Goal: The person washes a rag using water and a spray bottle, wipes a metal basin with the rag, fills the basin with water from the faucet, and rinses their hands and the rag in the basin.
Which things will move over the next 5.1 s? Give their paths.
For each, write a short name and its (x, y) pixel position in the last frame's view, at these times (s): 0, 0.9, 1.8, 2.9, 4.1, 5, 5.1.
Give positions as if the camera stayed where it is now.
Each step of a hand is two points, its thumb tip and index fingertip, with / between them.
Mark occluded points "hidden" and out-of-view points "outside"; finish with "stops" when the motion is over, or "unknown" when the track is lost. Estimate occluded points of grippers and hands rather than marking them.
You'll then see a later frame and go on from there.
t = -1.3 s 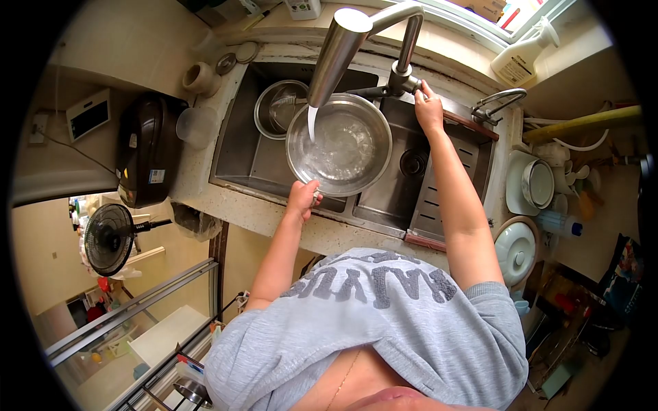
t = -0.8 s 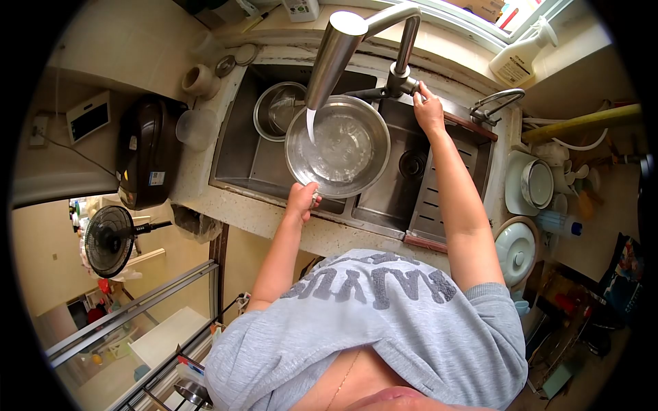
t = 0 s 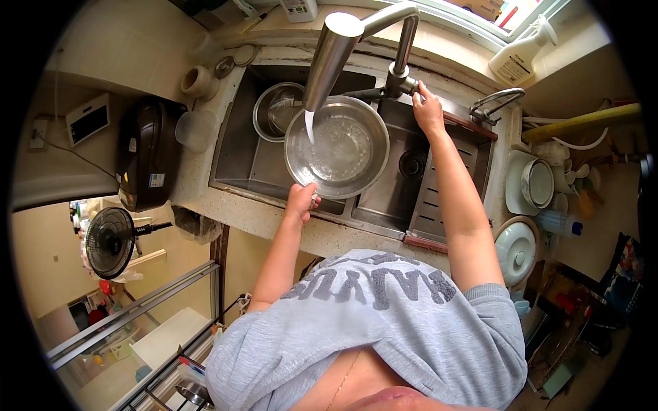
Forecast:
large metal basin: (336, 147) (336, 147) (336, 147) (336, 148) (425, 181) (466, 162) (465, 162)
left hand: (315, 182)/(317, 188) (315, 183)/(317, 189) (315, 183)/(317, 188) (315, 182)/(318, 189) (392, 201)/(388, 208) (443, 152)/(437, 157) (443, 150)/(436, 153)
right hand: (415, 93)/(419, 82) (413, 92)/(419, 81) (415, 93)/(418, 80) (417, 82)/(419, 82) (447, 222)/(440, 225) (474, 200)/(466, 199) (475, 200)/(466, 197)

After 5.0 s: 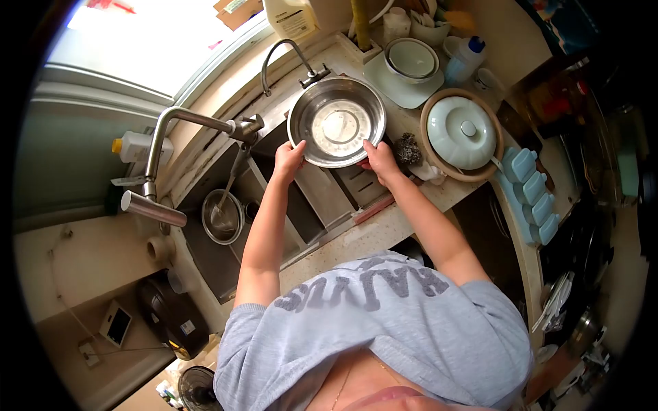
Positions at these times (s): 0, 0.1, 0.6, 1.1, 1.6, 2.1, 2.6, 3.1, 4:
small pale rag: hidden hidden hidden (308, 138) (326, 123) hidden hidden hidden (341, 138)
left hand: (305, 140)/(307, 147) (303, 139)/(304, 146) (292, 136)/(283, 133) (307, 134)/(305, 126) (333, 134)/(328, 127) (326, 136)/(327, 126) (326, 133)/(332, 124) (323, 129)/(324, 120) (335, 115)/(341, 121)
right hand: (364, 141)/(360, 147) (364, 140)/(359, 145) (361, 133)/(358, 138) (370, 137)/(368, 143) (362, 157)/(362, 158) (364, 177)/(362, 167) (380, 197)/(376, 191) (382, 200)/(378, 194) (356, 132)/(347, 132)

